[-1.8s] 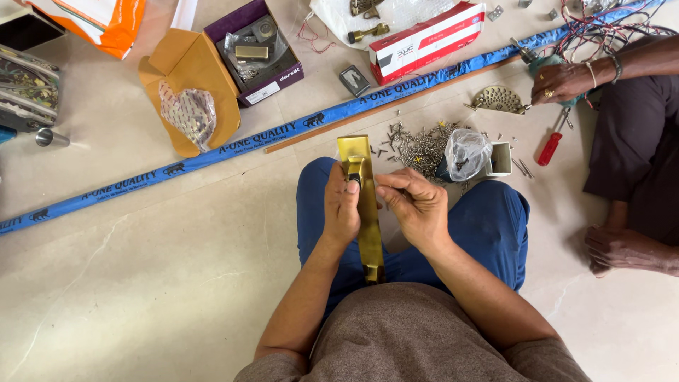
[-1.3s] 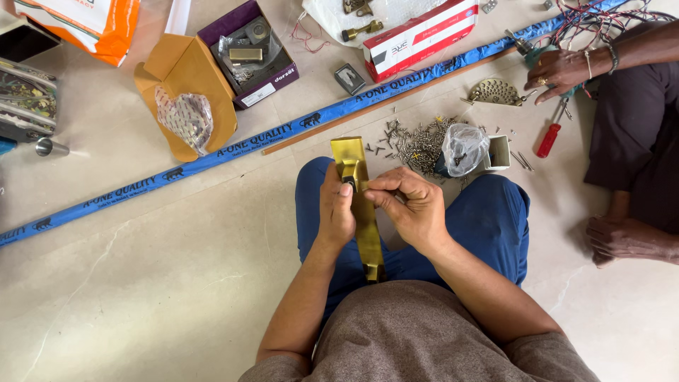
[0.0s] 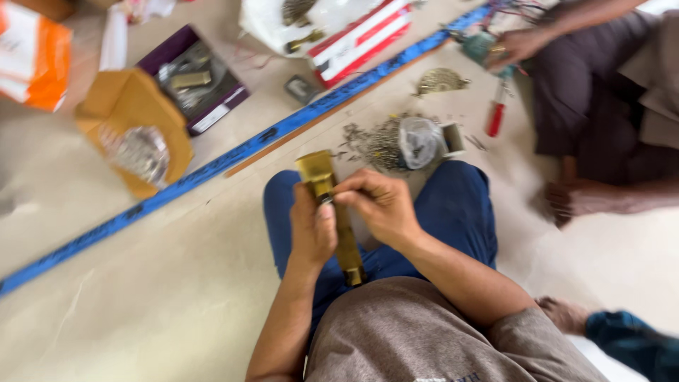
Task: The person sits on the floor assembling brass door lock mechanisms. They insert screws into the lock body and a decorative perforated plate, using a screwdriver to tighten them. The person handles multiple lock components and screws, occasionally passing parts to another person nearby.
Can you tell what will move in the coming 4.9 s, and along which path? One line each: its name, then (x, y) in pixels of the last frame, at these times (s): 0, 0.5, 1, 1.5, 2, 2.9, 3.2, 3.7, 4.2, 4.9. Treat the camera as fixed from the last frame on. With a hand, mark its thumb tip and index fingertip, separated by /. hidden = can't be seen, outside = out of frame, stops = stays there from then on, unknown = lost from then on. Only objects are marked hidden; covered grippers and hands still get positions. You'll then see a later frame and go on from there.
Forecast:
small thin metal pin: hidden (346, 191) (349, 191) (352, 191) (355, 191) (329, 214) (327, 214) (334, 211) (345, 208) (362, 205)
left hand: (328, 203)/(320, 192) (340, 200)/(326, 187) (343, 209)/(328, 189) (338, 221)/(322, 195) (301, 206)/(309, 184) (312, 223)/(320, 198) (315, 223)/(316, 202) (328, 219)/(317, 201) (337, 222)/(319, 199) (337, 239)/(331, 204)
right hand: (340, 196)/(337, 193) (347, 189)/(347, 192) (348, 199)/(346, 197) (348, 205)/(343, 202) (357, 201)/(354, 189) (332, 219)/(340, 214) (332, 219)/(343, 214) (342, 214)/(340, 206) (343, 210)/(339, 213) (370, 205)/(367, 203)

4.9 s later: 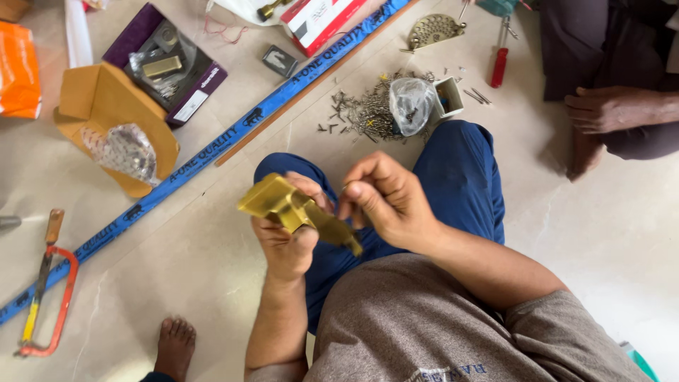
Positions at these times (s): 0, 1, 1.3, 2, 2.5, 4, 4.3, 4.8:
long brass door handle: (303, 214) (255, 247) (258, 247) (283, 261) (287, 253) (297, 248) (256, 232) (269, 218)
small thin metal pin: (345, 189) (302, 290) (304, 289) (312, 270) (316, 265) hidden hidden (280, 199)
left hand: (315, 233)/(310, 192) (283, 328)/(280, 266) (288, 332)/(284, 263) (264, 313)/(304, 241) (283, 315)/(304, 235) (330, 310)/(323, 239) (262, 271)/(271, 201) (245, 218)/(248, 177)
right hand: (353, 189)/(351, 186) (311, 295)/(308, 281) (311, 292)/(308, 279) (313, 269)/(314, 259) (322, 267)/(320, 257) (345, 268)/(344, 272) (366, 203)/(361, 198) (289, 205)/(288, 198)

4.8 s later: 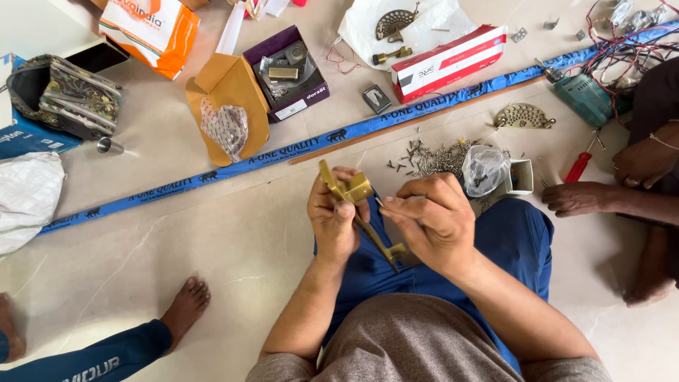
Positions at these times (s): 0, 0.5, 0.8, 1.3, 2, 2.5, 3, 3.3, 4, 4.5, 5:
long brass door handle: (361, 218) (366, 212) (355, 209) (367, 221) (375, 218) (373, 215) (374, 218) (371, 221) (369, 216) (364, 209) (361, 207)
left hand: (347, 209)/(351, 180) (366, 204)/(358, 180) (352, 216)/(346, 183) (366, 199)/(361, 184) (373, 201)/(371, 182) (369, 207)/(367, 187) (376, 213)/(371, 192) (386, 211)/(368, 197) (390, 210)/(372, 206) (381, 206)/(366, 201) (376, 207)/(358, 204)
right hand: (383, 211)/(390, 203) (383, 201)/(383, 193) (379, 206)/(378, 192) (387, 203)/(392, 196) (390, 199)/(395, 190) (396, 207)/(392, 192) (400, 209)/(394, 195) (392, 206)/(401, 187) (388, 209)/(397, 213) (388, 207)/(387, 212) (381, 203)/(385, 207)

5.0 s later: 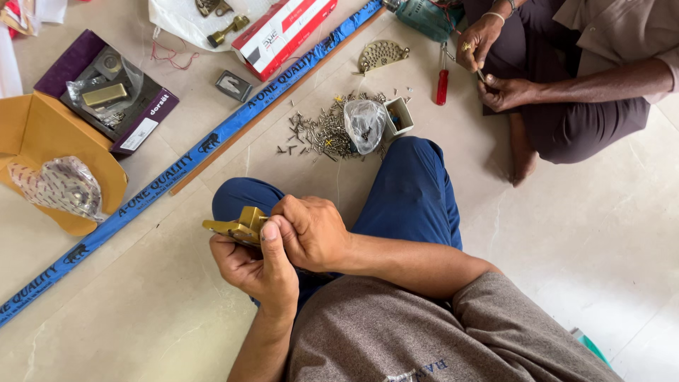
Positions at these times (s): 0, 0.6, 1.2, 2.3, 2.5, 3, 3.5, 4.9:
long brass door handle: (253, 233) (262, 244) (266, 245) (272, 247) (254, 237) (255, 261) (256, 256) (279, 259)
small thin metal pin: (264, 219) (304, 182) (301, 219) (264, 244) (266, 251) (270, 269) (272, 266) (293, 267)
left hand: (268, 229)/(249, 230) (262, 222)/(245, 220) (192, 232)/(241, 197) (220, 236)/(259, 207) (224, 239)/(254, 205) (218, 274)/(267, 238) (221, 266)/(275, 237) (249, 264)/(283, 237)
right hand: (272, 220)/(280, 221) (305, 191)/(312, 194) (305, 222)/(301, 213) (272, 245)/(273, 239) (267, 245)/(271, 239) (277, 270)/(279, 260) (277, 273)/(277, 260) (296, 278)/(295, 260)

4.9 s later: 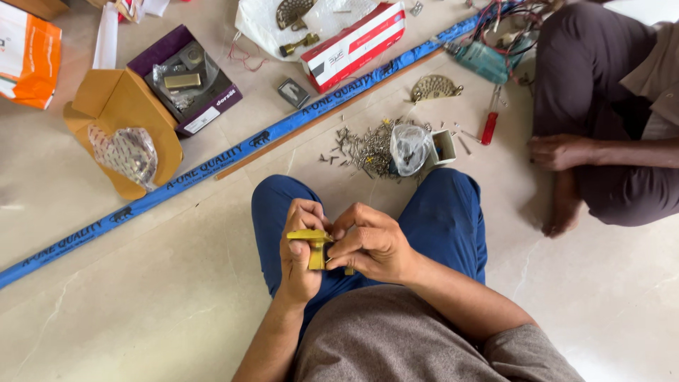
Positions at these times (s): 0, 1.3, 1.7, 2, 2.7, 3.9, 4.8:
long brass door handle: (318, 249) (318, 243) (317, 245) (315, 243) (321, 188) (342, 191) (321, 215)
small thin metal pin: (329, 260) (322, 247) (320, 250) hidden hidden hidden (317, 212)
left hand: (294, 247)/(323, 232) (284, 230)/(322, 225) (284, 233)/(321, 227) (286, 238)/(320, 228) (269, 131)/(301, 141) (301, 137)/(321, 144) (280, 182)/(318, 177)
right hand: (329, 271)/(332, 253) (340, 242)/(328, 236) (343, 246)/(325, 242) (346, 254)/(329, 244) (339, 79)/(342, 79) (379, 40)/(386, 52) (324, 211)/(329, 210)

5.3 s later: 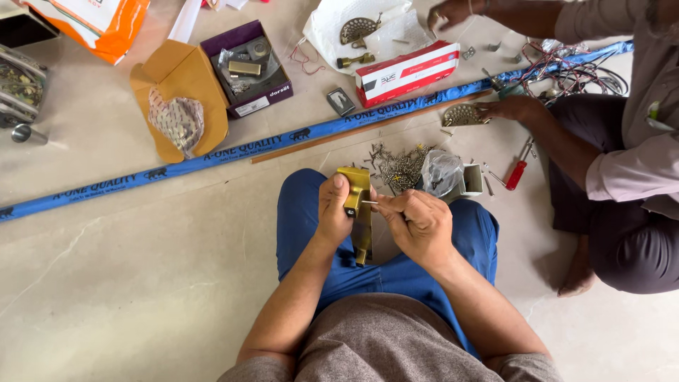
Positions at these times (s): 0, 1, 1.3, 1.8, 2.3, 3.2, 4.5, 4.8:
long brass door handle: (360, 212) (356, 213) (352, 212) (352, 212) (351, 212) (366, 220) (348, 211) (346, 217)
small thin metal pin: (370, 202) (441, 76) (378, 176) (350, 196) (359, 206) (387, 223) (437, 192) (394, 223)
left hand: (338, 178)/(367, 187) (327, 170)/(356, 181) (316, 166)/(348, 166) (320, 166)/(355, 177) (328, 185)/(355, 194) (348, 202)/(369, 202) (305, 173)/(342, 175) (316, 157)/(352, 170)
right hand: (376, 202)/(385, 204) (434, 85)/(433, 82) (390, 185)/(389, 179) (361, 205)/(362, 196) (378, 204)/(370, 196) (378, 229)/(385, 224) (448, 201)/(439, 184) (402, 223)/(395, 219)

